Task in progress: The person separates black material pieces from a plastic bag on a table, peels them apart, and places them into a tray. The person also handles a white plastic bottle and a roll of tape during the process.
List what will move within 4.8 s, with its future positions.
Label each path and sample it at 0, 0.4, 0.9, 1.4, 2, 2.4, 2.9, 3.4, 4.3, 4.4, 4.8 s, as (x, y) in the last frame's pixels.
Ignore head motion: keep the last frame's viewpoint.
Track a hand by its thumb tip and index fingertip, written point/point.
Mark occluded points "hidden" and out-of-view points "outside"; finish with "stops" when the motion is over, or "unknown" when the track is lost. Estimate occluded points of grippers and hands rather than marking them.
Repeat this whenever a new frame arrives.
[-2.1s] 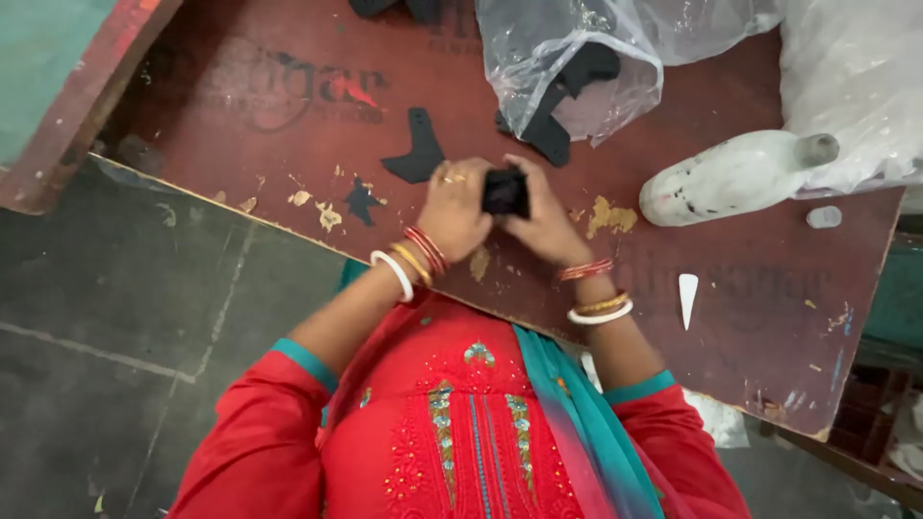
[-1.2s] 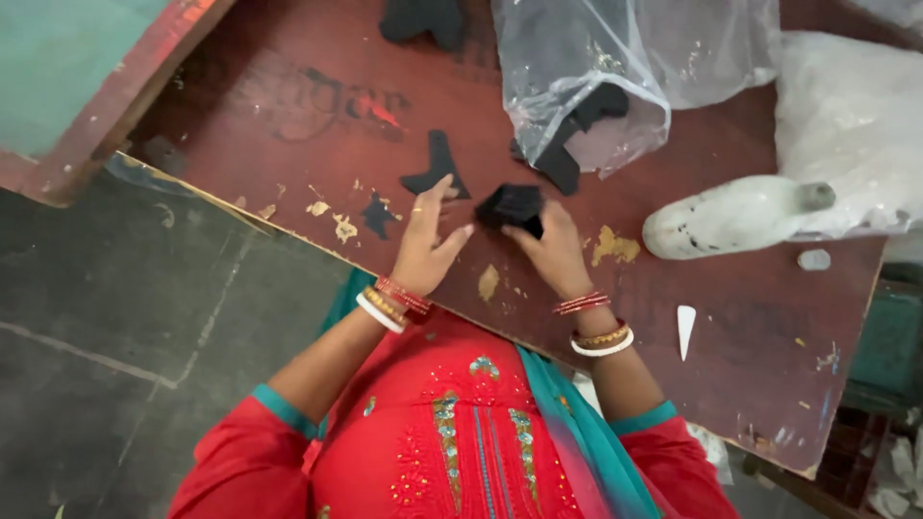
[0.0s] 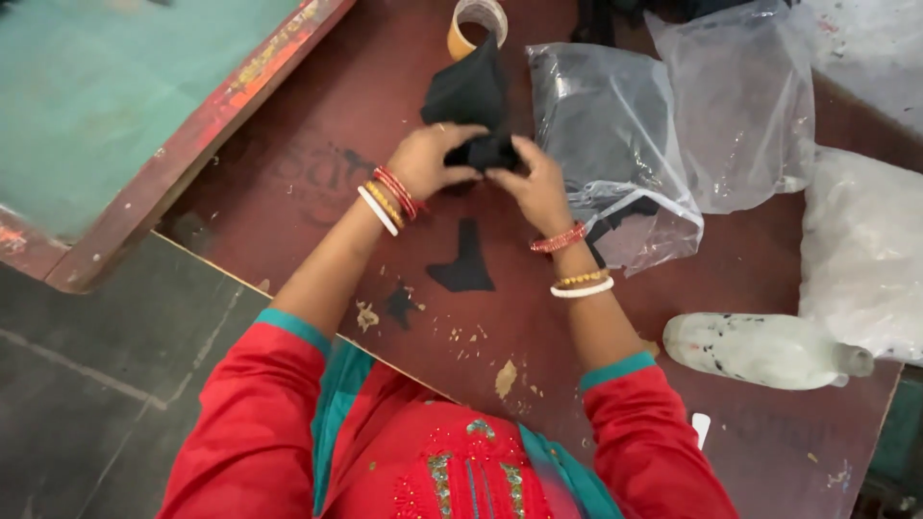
stack of black fabric pieces: (483, 153) (482, 135) (467, 120) stops
single black fabric piece: (464, 264) (464, 264) (464, 264) (479, 222) hidden hidden hidden hidden hidden hidden hidden
small stack of black fabric pieces: (594, 252) (594, 252) (594, 252) (594, 252) (594, 252) (601, 250) (580, 258) (516, 250) hidden hidden hidden
left hand: (476, 175)/(483, 128) (472, 174)/(461, 89) (449, 186)/(443, 152) (451, 218)/(466, 203) (482, 138)/(477, 111) (564, 262)/(567, 248) (552, 282)/(558, 249) (479, 251)/(495, 231) (464, 147)/(471, 95) (463, 145)/(470, 93) (458, 136)/(462, 95)
right hand: (491, 172)/(503, 140) (484, 156)/(513, 105) (497, 227)/(505, 214) (509, 221)/(517, 211) (642, 256)/(648, 246) (580, 236)/(600, 219) (573, 287)/(585, 268) (516, 263)/(529, 236) (620, 215)/(616, 205) (665, 210)/(662, 196) (622, 193)/(649, 172)

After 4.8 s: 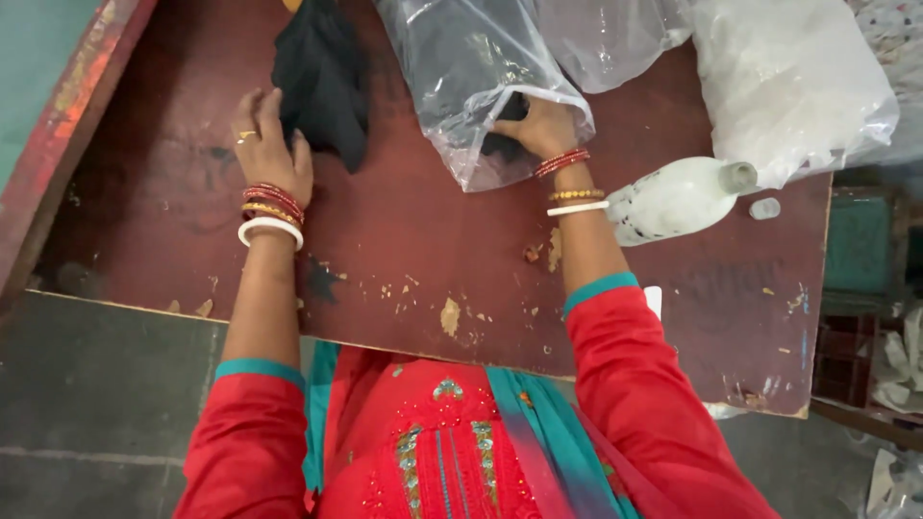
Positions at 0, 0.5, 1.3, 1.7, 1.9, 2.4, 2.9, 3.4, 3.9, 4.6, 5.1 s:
stack of black fabric pieces: (323, 108) (323, 108) (323, 108) (323, 108) (323, 108) (323, 108) (323, 108) (323, 108) (323, 108) (323, 108) (316, 133)
bunch of black fabric pieces: (506, 127) (486, 204) (413, 255) (401, 274) (401, 281) (409, 262) (419, 238) (416, 238) (393, 248) (308, 140) hidden
left hand: (296, 135)/(276, 91) (468, 262)/(456, 218) (402, 283)/(403, 268) (354, 305)/(354, 294) (346, 298)/(340, 285) (389, 256)/(378, 253) (401, 264)/(390, 217) (408, 256)/(394, 228) (382, 264)/(364, 229) (304, 189)/(286, 139) (295, 186)/(241, 115)
right hand: (490, 127)/(511, 95) (488, 217)/(483, 196) (431, 267)/(454, 263) (413, 289)/(426, 253) (430, 287)/(429, 266) (440, 260)/(403, 231) (417, 266)/(412, 193) (415, 245)/(416, 218) (401, 253)/(393, 229) (322, 119)/(323, 72) (307, 185)/(312, 117)

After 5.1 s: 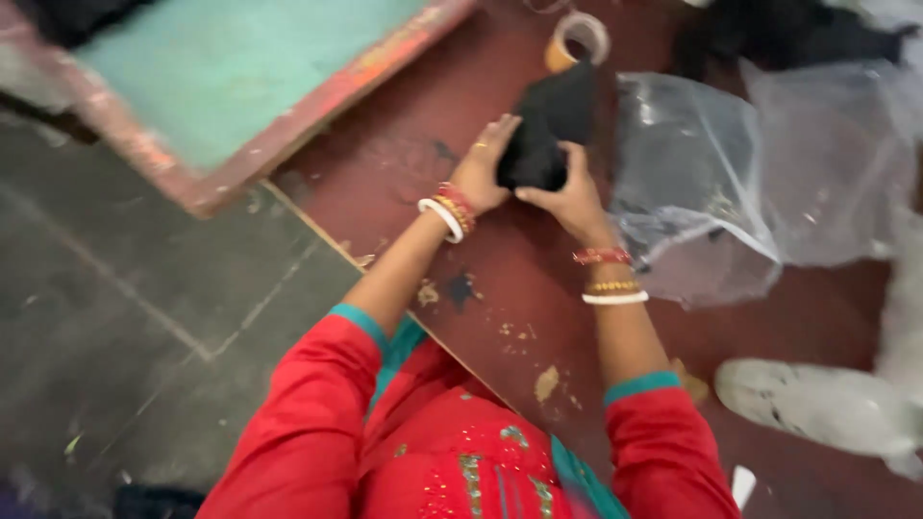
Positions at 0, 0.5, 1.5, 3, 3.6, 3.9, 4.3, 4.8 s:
stack of black fabric pieces: (535, 156) (559, 239) (566, 273) (604, 270) (608, 269) (603, 257) (603, 244) (604, 258)
left hand: (508, 187)/(516, 116) (537, 258)/(536, 202) (552, 305)/(565, 235) (599, 304)/(601, 231) (607, 304)/(606, 223) (598, 292)/(592, 211) (604, 273)/(602, 202) (604, 292)/(609, 219)
right hand: (522, 193)/(559, 146) (548, 267)/(572, 210) (558, 302)/(581, 240) (652, 341)/(696, 317) (670, 374)/(689, 366) (675, 369)/(691, 366) stops

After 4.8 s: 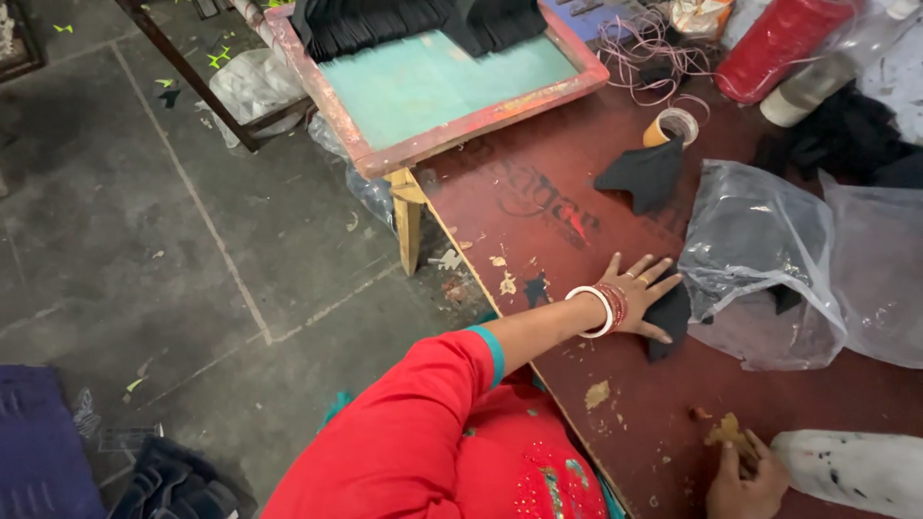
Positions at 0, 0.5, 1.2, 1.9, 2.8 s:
left hand: (664, 342)/(676, 277) (663, 356)/(679, 305) (622, 339)/(635, 312) (604, 384)/(617, 362) (597, 355)/(598, 332)
right hand: (728, 444)/(746, 441) (726, 445)/(739, 440) (707, 414)/(715, 399) (638, 374)/(643, 364) (693, 423)/(706, 411)

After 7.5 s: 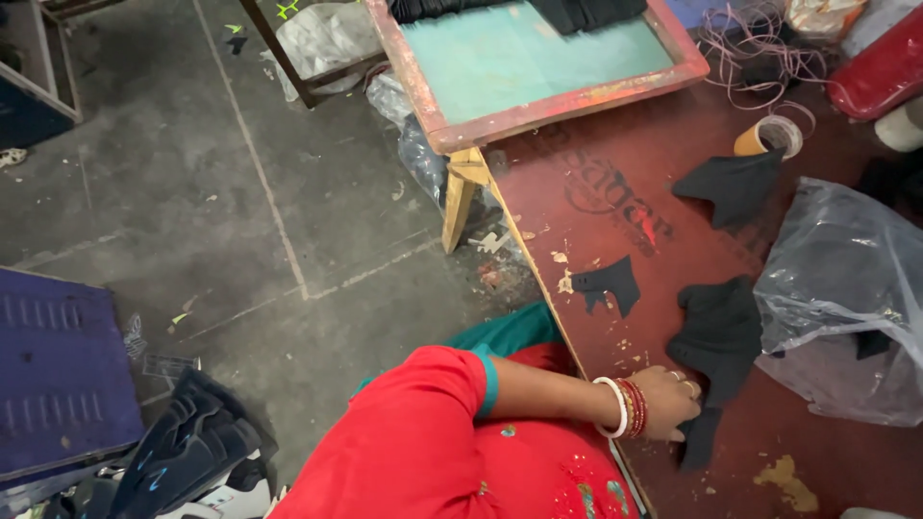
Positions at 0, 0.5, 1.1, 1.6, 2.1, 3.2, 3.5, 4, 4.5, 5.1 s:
single black fabric piece: (698, 434) (701, 433) (694, 431) (695, 425) (693, 424) (693, 422) (685, 423) (669, 424) (673, 409) (682, 402)
left hand: (678, 440)/(685, 418) (679, 437)/(692, 411) (674, 439)/(690, 407) (677, 435)/(692, 403) (672, 428)/(688, 400) (673, 427)/(688, 398) (668, 428)/(686, 399) (652, 431)/(674, 396) (662, 416)/(676, 389) (660, 411)/(674, 386)

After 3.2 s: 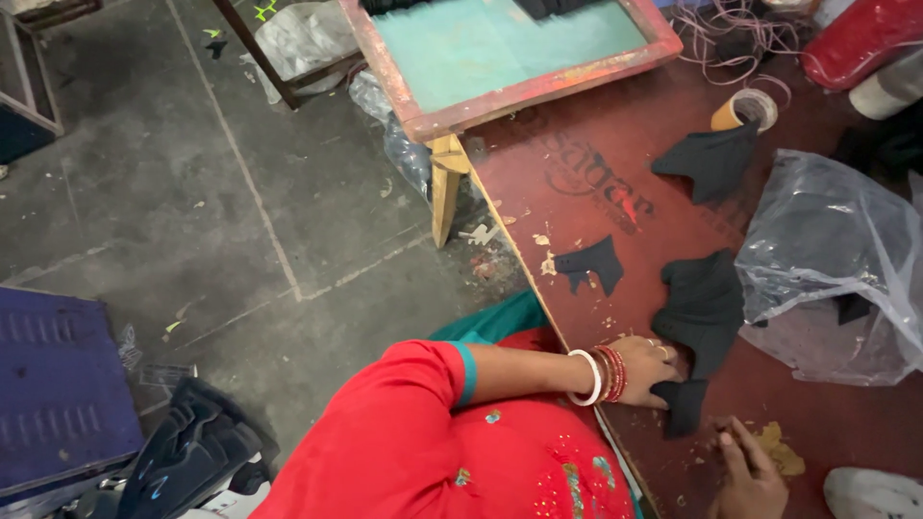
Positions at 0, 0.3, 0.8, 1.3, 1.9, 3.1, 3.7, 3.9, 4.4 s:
single black fabric piece: (682, 404) (674, 405) (658, 406) (662, 391) (671, 384) (601, 253) hidden hidden hidden
single black fabric piece: hidden hidden hidden hidden hidden (663, 384) (598, 263) (592, 255) (592, 255)
left hand: (663, 410)/(676, 380) (658, 410)/(674, 381) (642, 414)/(662, 379) (651, 399)/(663, 372) (649, 394)/(661, 369) (650, 393)/(659, 370) (600, 290)/(596, 256) (651, 334)/(664, 296) (634, 389)/(653, 365)
right hand: (727, 433)/(732, 423) (723, 437)/(728, 426) (719, 441)/(722, 429) (700, 423)/(705, 412) (679, 415)/(681, 402) (686, 396)/(687, 384) (721, 448)/(730, 440) (719, 442)/(727, 433) (679, 409)/(685, 398)

